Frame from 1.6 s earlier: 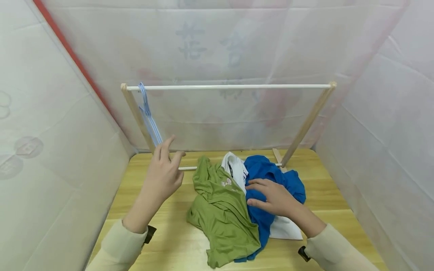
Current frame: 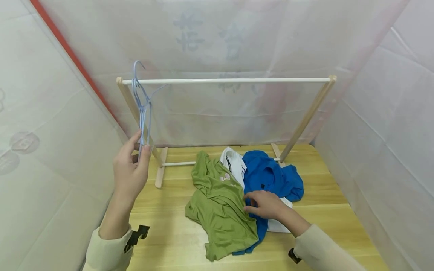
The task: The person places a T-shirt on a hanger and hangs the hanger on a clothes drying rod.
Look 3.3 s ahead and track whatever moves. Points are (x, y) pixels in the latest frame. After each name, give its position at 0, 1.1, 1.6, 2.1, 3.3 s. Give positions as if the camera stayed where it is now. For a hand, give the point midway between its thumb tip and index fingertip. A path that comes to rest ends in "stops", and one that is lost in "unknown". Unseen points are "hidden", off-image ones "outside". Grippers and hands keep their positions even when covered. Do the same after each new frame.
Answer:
light blue clothes hanger: (145, 111) (212, 152) (212, 159) (208, 162) (202, 161)
left hand: (146, 139) (199, 182) (199, 188) (194, 191) (185, 196)
right hand: (247, 207) (244, 222) (233, 211) (218, 194) (230, 171)

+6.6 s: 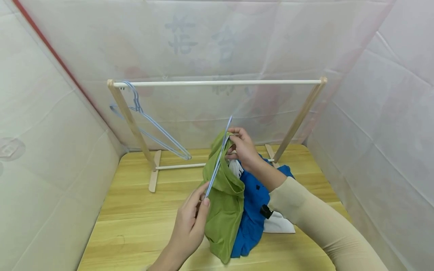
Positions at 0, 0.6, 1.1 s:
light blue clothes hanger: (219, 158) (221, 148) (225, 150)
left hand: (211, 194) (215, 176) (222, 173)

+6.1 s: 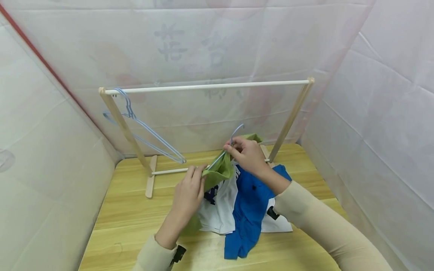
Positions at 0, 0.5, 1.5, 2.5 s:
green T-shirt: (217, 173) (216, 175) (217, 172) (207, 171)
left hand: (208, 172) (209, 172) (213, 162) (199, 178)
right hand: (228, 147) (222, 155) (214, 168) (216, 154)

